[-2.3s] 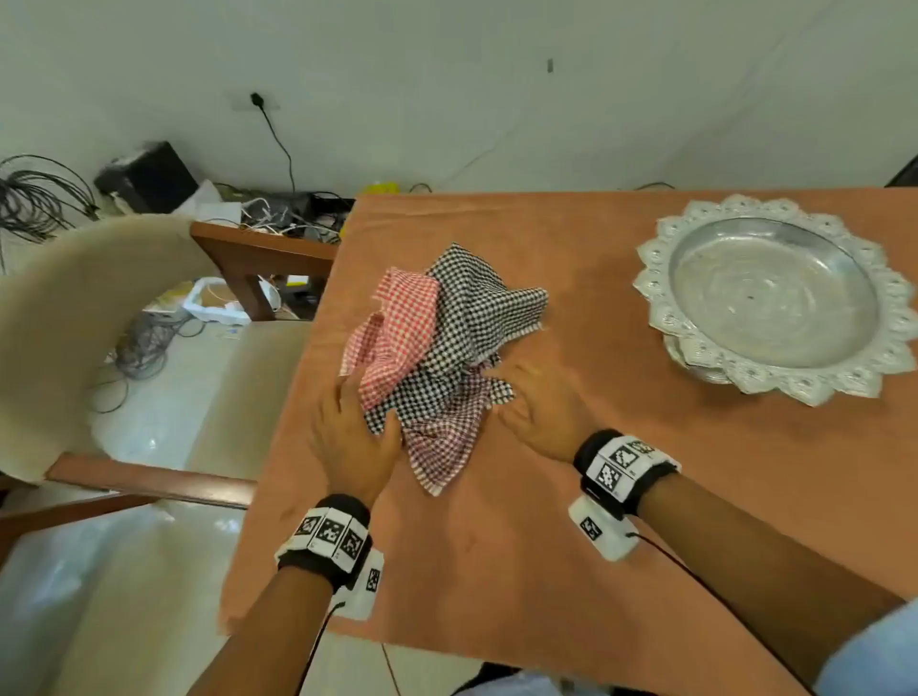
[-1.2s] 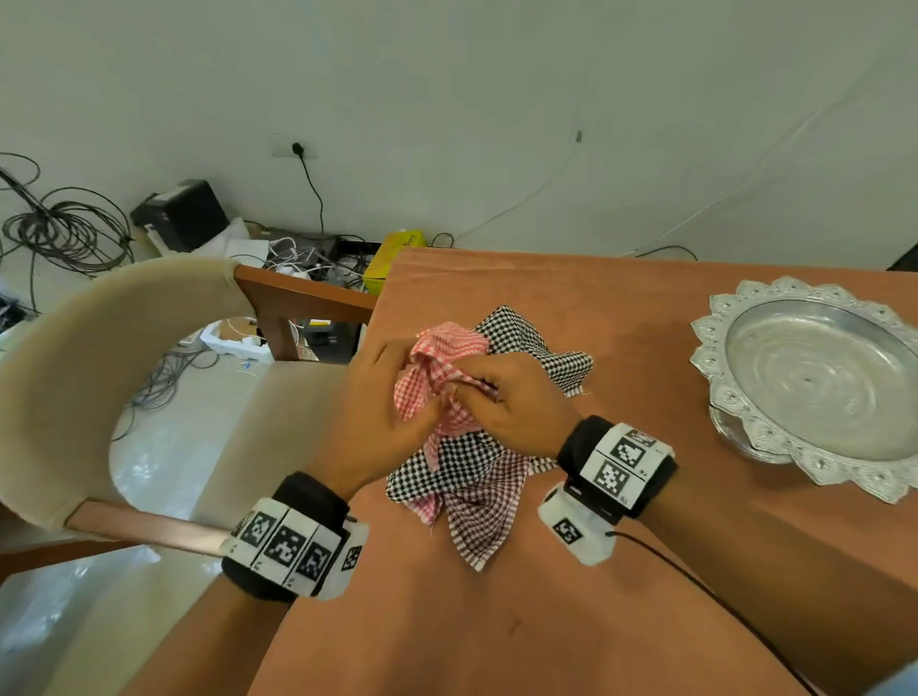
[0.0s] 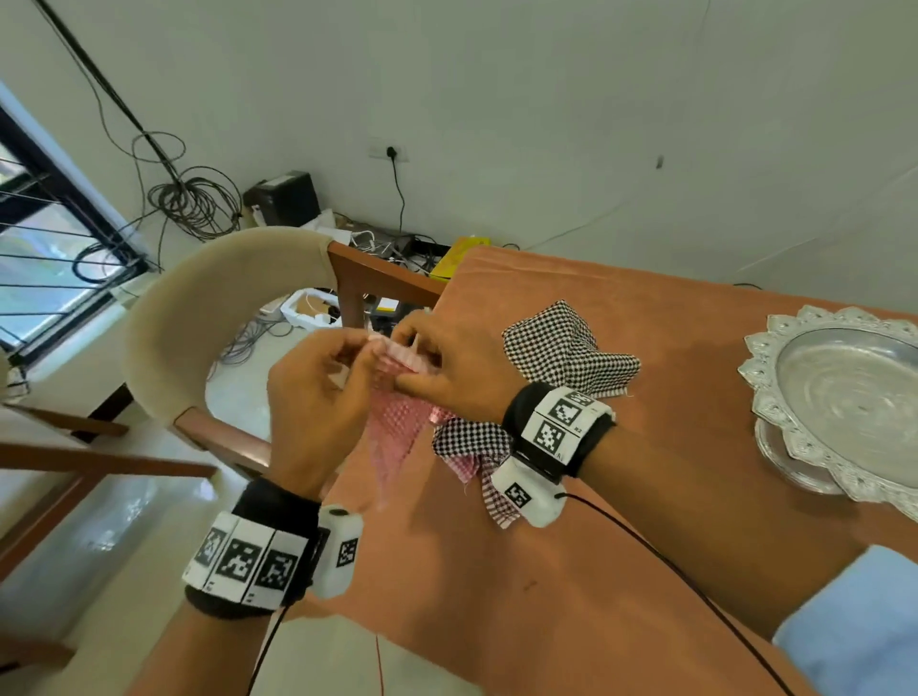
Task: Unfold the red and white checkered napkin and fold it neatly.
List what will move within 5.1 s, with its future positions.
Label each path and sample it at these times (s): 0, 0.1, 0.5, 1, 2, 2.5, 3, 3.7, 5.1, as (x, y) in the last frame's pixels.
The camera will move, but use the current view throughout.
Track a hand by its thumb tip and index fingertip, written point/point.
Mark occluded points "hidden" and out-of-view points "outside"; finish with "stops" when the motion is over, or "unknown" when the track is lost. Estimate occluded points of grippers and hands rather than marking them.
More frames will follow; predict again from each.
red and white checkered napkin: (394, 402) (377, 400) (510, 562) outside outside outside outside outside outside
left hand: (378, 341)/(382, 337) (329, 315)/(334, 312) (200, 432)/(238, 471) outside outside outside outside outside outside
right hand: (390, 376)/(397, 351) (411, 371)/(417, 350) (579, 409)/(556, 401) outside outside outside outside outside outside

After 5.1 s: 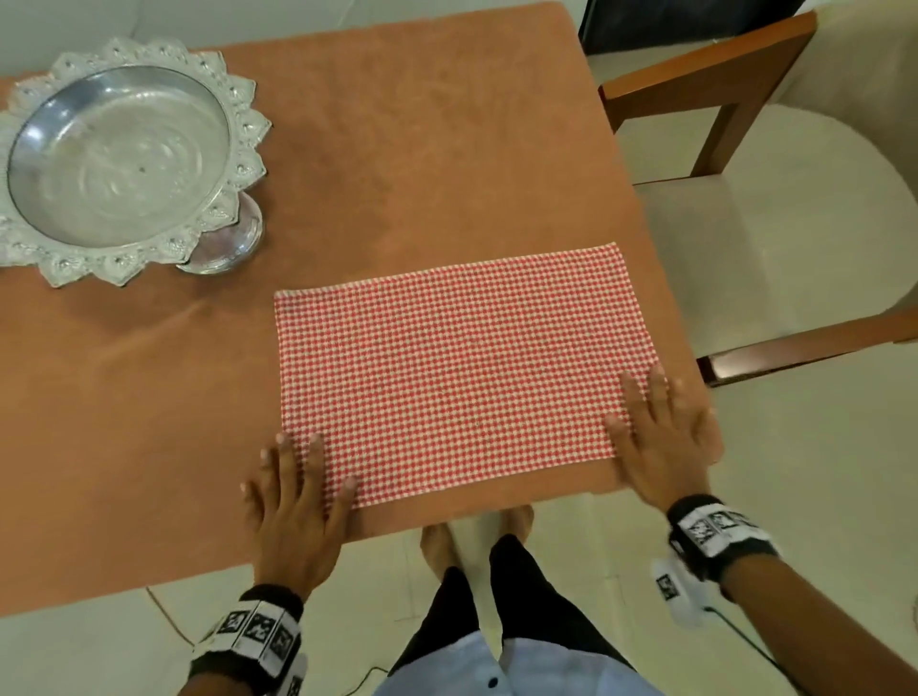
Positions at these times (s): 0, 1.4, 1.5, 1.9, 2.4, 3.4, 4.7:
red and white checkered napkin: (466, 373) (498, 357) (496, 357) (411, 387) (374, 408) (378, 393) (378, 393)
left hand: (349, 486)/(314, 436) (675, 426)/(670, 442) (648, 427)/(644, 446) (414, 491)/(409, 526) (290, 511)/(303, 550) (282, 444)/(275, 422) (333, 485)/(317, 435)
right hand: (614, 421)/(633, 373) (607, 249)/(616, 252) (598, 237)/(608, 245) (414, 244)/(440, 243) (261, 297)/(279, 295) (321, 305)/(328, 297) (463, 464)/(456, 411)

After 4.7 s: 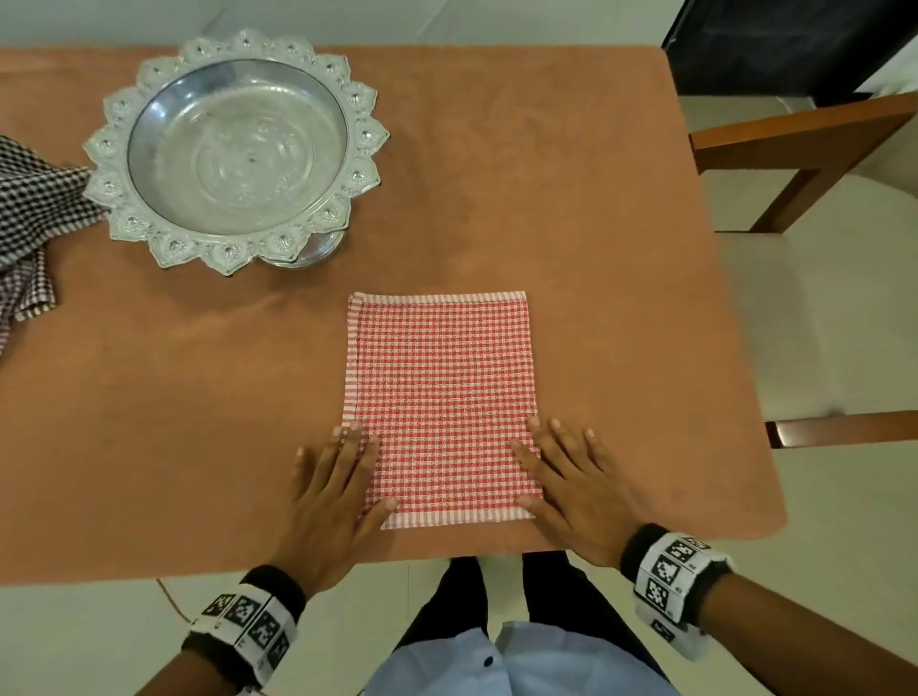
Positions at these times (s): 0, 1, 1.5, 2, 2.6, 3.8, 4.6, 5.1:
red and white checkered napkin: (442, 408) (439, 410) (446, 449) (439, 462) (441, 466) (449, 461) (438, 456) (397, 469)
left hand: (390, 500)/(375, 445) (361, 317)/(364, 315) (346, 468)/(352, 462) (333, 511)/(352, 508) (319, 534)/(349, 519) (403, 468)/(389, 437) (527, 539)/(534, 507) (411, 514)/(404, 494)
right hand: (524, 498)/(519, 442) (518, 314)/(514, 300) (546, 437)/(536, 431) (533, 507)/(524, 496) (540, 527)/(529, 516) (524, 437)/(538, 395) (521, 411)/(522, 405) (414, 391)/(414, 402)

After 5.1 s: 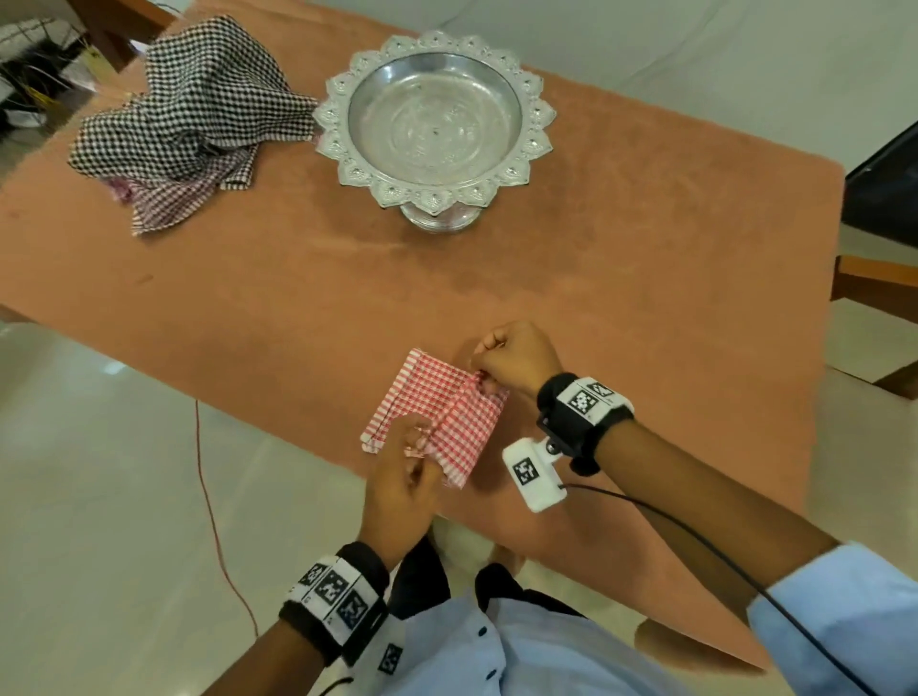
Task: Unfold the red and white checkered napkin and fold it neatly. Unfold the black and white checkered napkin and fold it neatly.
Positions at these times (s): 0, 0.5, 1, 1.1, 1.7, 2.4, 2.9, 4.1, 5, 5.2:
red and white checkered napkin: (438, 413) (419, 412) (416, 410) (421, 410) (458, 415) (817, 257) (779, 175) (767, 192) stops
left hand: (432, 453)/(436, 431) (374, 426)/(370, 422) (377, 426)/(373, 419) (378, 420)/(374, 411) (419, 429)/(416, 401) (651, 321)/(656, 251) (677, 259)/(676, 196) (662, 263)/(665, 215) (341, 381)/(362, 343) (233, 354)/(242, 334)
right hand: (477, 362)/(474, 370) (410, 362)/(406, 360) (434, 353)/(434, 332) (466, 366)/(474, 341) (473, 404)/(481, 388) (836, 244)/(849, 228) (798, 166)/(803, 154) (809, 204)/(835, 177) (422, 402)/(431, 374) (305, 361)/(310, 343)

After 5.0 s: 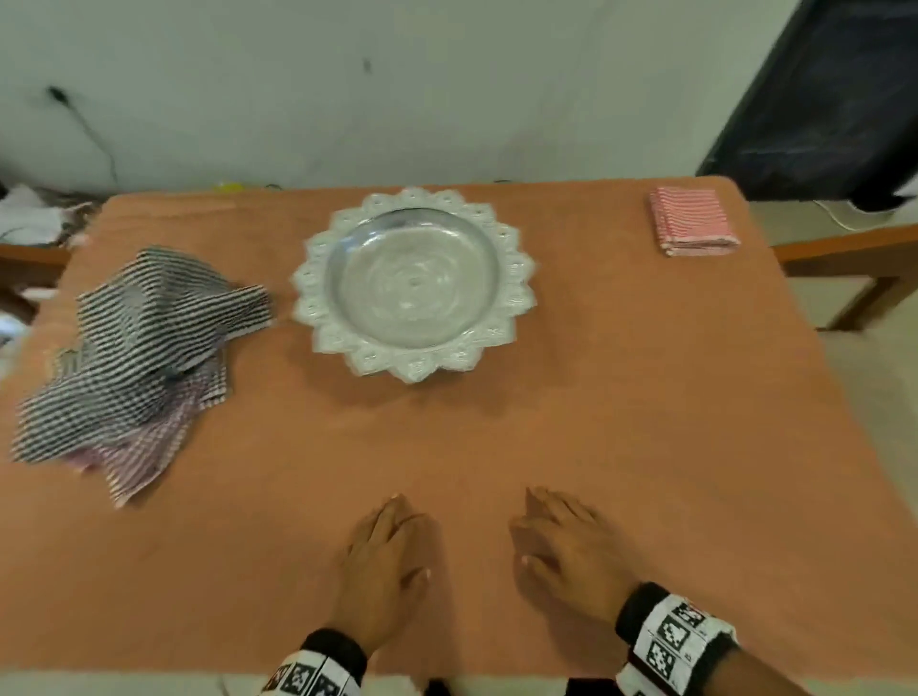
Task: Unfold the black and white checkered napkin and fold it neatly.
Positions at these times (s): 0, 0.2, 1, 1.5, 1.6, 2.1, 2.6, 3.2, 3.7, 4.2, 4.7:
black and white checkered napkin: (136, 344) (136, 344) (124, 340) (38, 348) outside outside outside outside outside outside (402, 690)
left hand: (426, 572)/(424, 515) (294, 601)/(292, 568) (30, 494)/(5, 465) outside outside outside outside outside outside/(223, 686) outside outside
right hand: (526, 558)/(512, 518) (388, 574)/(376, 546) (138, 377)/(124, 357) (51, 296)/(57, 285) outside/(1, 292) outside outside outside outside (254, 684)/outside (731, 681)/(714, 645)

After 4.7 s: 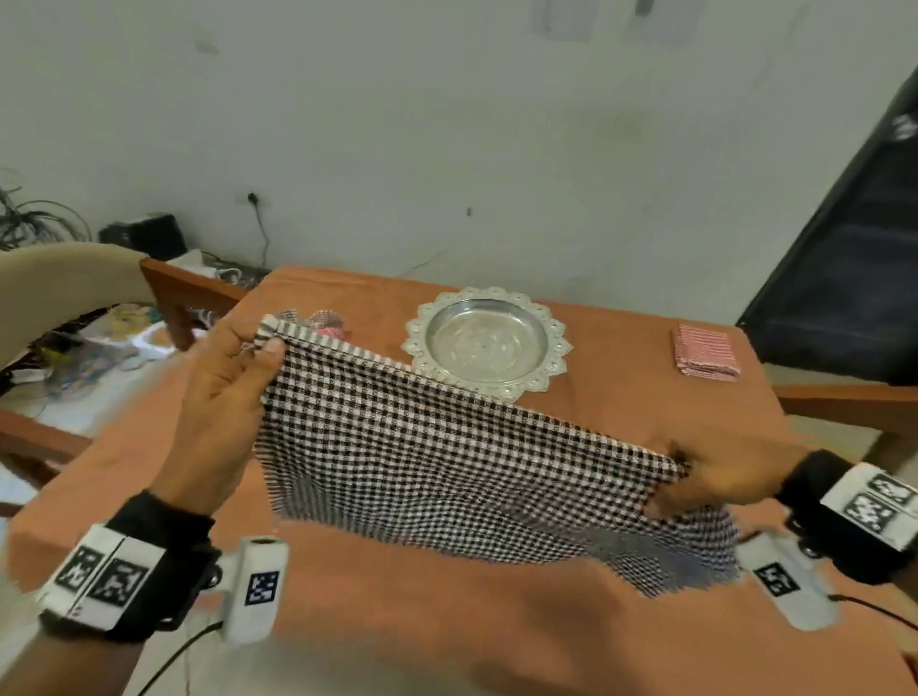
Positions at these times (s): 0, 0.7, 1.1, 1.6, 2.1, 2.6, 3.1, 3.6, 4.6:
black and white checkered napkin: (473, 466) (697, 499) (745, 397) (712, 481) (675, 543) (664, 547) stops
left hand: (280, 342)/(293, 341) (516, 390)/(530, 396) (554, 336)/(578, 335) (525, 507)/(551, 496) (489, 607)/(517, 593) (543, 568)/(542, 520) (567, 547)/(574, 467) (604, 505)/(572, 461) (546, 612)/(523, 583)
right hand: (640, 512)/(631, 486) (917, 493)/(902, 492) outside (913, 600)/(906, 584) outside (753, 596)/(742, 575) (718, 514)/(730, 485) (644, 524)/(644, 492) (818, 652)/(817, 618)

